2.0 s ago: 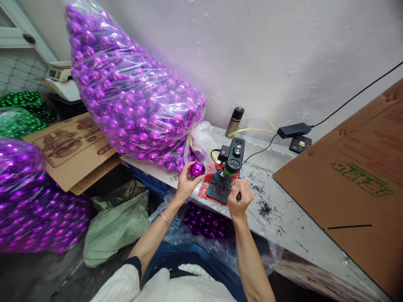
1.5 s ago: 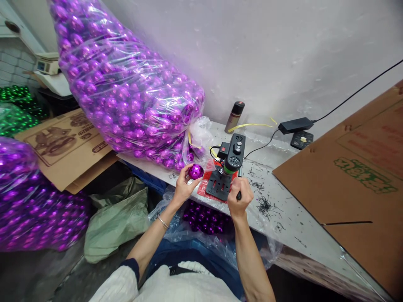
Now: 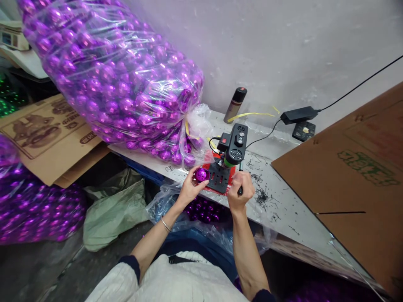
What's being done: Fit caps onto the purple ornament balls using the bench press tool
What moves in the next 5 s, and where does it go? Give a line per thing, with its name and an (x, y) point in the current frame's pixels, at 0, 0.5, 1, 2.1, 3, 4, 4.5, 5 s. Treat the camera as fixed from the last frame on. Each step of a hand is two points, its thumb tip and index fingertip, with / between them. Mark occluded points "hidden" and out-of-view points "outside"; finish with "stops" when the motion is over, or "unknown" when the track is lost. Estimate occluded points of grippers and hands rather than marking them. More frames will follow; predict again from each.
shiny purple ornament ball: (201, 174) (209, 189) hidden hidden hidden hidden hidden hidden
shiny purple ornament ball: hidden hidden hidden (187, 150) (217, 173) (220, 173) stops
black bench press lever handle: (241, 188) (239, 187) (239, 188) (239, 188) (248, 182) (244, 186) (236, 191) (235, 192)
left hand: (208, 181)/(201, 168) (213, 198)/(212, 182) (200, 181)/(204, 174) (184, 147)/(189, 147) (220, 179)/(216, 165) (224, 183)/(221, 167) stops
right hand: (237, 177)/(231, 183) (237, 177)/(231, 183) (236, 178)/(229, 183) (236, 176)/(230, 182) (244, 167)/(238, 179) (240, 174)/(233, 179) (232, 183)/(227, 187) (232, 185)/(226, 187)

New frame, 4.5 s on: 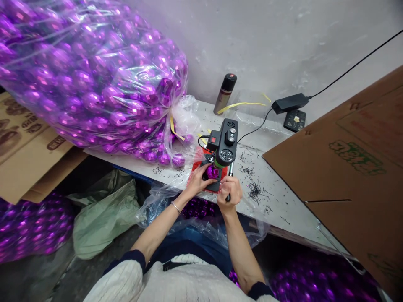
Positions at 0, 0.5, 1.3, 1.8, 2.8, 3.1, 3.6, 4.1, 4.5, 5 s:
shiny purple ornament ball: (213, 172) (213, 172) (212, 173) (205, 215) hidden hidden hidden hidden hidden hidden
shiny purple ornament ball: hidden hidden hidden hidden hidden (176, 154) (184, 169) (192, 171) (207, 170) (212, 171)
black bench press lever handle: (229, 194) (228, 194) (229, 195) (234, 190) (230, 190) (232, 190) (232, 191) (234, 190) (240, 187) (237, 190)
left hand: (216, 180)/(213, 165) (215, 179)/(212, 165) (215, 180)/(211, 165) (208, 228)/(208, 205) (191, 136)/(186, 132) (170, 151)/(176, 151) (180, 165)/(187, 168) (191, 168)/(194, 169) (211, 176)/(205, 164) (216, 178)/(211, 163)
right hand: (225, 185)/(219, 189) (225, 186)/(219, 189) (227, 183)/(220, 188) (230, 179)/(223, 184) (227, 179)/(220, 184) (228, 179)/(221, 185) (228, 179)/(220, 184) (230, 177)/(222, 183) (233, 171)/(228, 183) (231, 176)/(224, 182)

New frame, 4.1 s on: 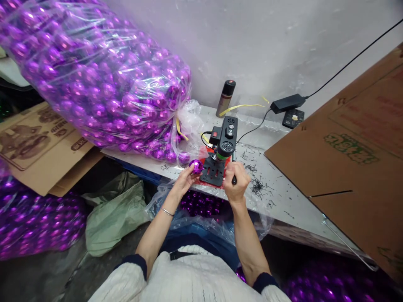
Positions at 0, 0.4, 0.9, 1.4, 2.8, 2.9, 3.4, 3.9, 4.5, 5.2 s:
shiny purple ornament ball: (196, 167) (211, 167) (215, 168) (216, 168) (212, 172) (215, 196) hidden hidden hidden hidden
black bench press lever handle: (234, 178) (238, 174) (236, 176) (229, 181) (236, 175) (234, 178) (230, 180) (231, 180) (237, 169) (237, 169)
left hand: (195, 164)/(198, 166) (215, 172)/(208, 161) (219, 174)/(215, 161) (218, 175)/(213, 162) (218, 183)/(210, 166) (218, 207)/(213, 184) (195, 166)/(198, 166) (191, 137)/(191, 134) (199, 183)/(196, 167) (181, 154)/(181, 149)
right hand: (230, 166)/(223, 172) (232, 159)/(229, 171) (231, 165)/(225, 171) (227, 175)/(221, 178) (233, 167)/(226, 175) (231, 168)/(224, 175) (228, 171)/(223, 176) (227, 172)/(221, 175) (226, 176)/(240, 166) (270, 267)/(263, 267)

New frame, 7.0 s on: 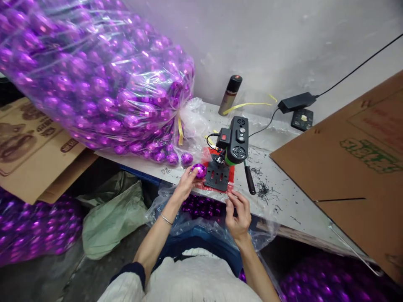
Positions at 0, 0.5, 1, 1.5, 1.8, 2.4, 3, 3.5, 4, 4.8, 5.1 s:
shiny purple ornament ball: (199, 171) (213, 170) (216, 169) (212, 169) (217, 171) (221, 172) (221, 172) (221, 172) (216, 180) hidden hidden
black bench press lever handle: (250, 180) (250, 180) (250, 180) (250, 180) (250, 180) (251, 183) (239, 193) (239, 193) (251, 188) (242, 191) (242, 191)
left hand: (197, 167)/(198, 164) (218, 175)/(211, 163) (220, 177)/(214, 163) (214, 174)/(210, 163) (220, 177)/(216, 163) (223, 179)/(219, 164) (223, 179)/(220, 165) (223, 179)/(219, 165) (222, 193)/(215, 174) (187, 138)/(191, 133) (189, 127)/(187, 116)
right hand: (229, 203)/(228, 194) (243, 209)/(244, 199) (245, 208)/(246, 198) (245, 211)/(245, 202) (246, 212)/(247, 203) (238, 182)/(242, 175) (237, 187)/(231, 191) (235, 187)/(230, 191) (246, 176)/(238, 185) (239, 180)/(232, 187) (237, 181)/(231, 187)

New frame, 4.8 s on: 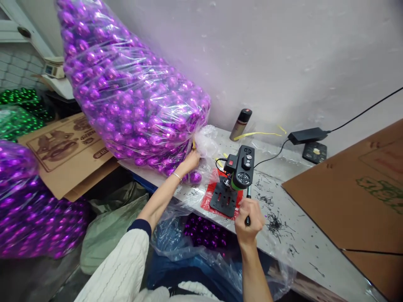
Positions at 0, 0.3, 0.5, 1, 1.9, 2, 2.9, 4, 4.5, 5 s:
shiny purple ornament ball: hidden hidden hidden hidden (201, 186) (203, 187) (222, 191) (228, 195) (228, 195) (223, 196)
black bench press lever handle: (247, 216) (247, 217) (246, 217) (246, 218) (248, 216) (248, 216) (255, 214) (244, 219) (244, 218) (255, 210)
left hand: (198, 158)/(202, 153) (202, 147)/(201, 138) (198, 145)/(196, 138) unknown

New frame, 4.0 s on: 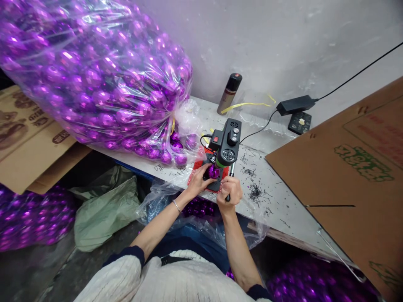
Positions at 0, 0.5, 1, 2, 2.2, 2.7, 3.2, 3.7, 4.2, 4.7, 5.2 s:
shiny purple ornament ball: hidden hidden hidden (182, 142) (177, 144) (195, 167) (208, 169) (213, 170) stops
black bench press lever handle: (228, 194) (228, 193) (238, 186) (230, 192) (230, 192) (239, 189) (241, 187) (241, 188) (233, 192) (228, 194) (223, 194)
left hand: (216, 180)/(213, 166) (216, 179)/(213, 166) (213, 186)/(208, 171) (185, 149)/(183, 140) (177, 145)/(179, 143) (194, 165)/(195, 161) (212, 173)/(205, 164) (214, 179)/(210, 165) stops
right hand: (226, 185)/(220, 188) (224, 186)/(219, 189) (233, 177)/(226, 183) (226, 181)/(220, 187) (226, 180)/(221, 186) (233, 174)/(226, 182) (235, 171)/(230, 183) (234, 173)/(227, 180) (228, 181)/(222, 185) (226, 186)/(220, 189) (222, 187)/(217, 189)

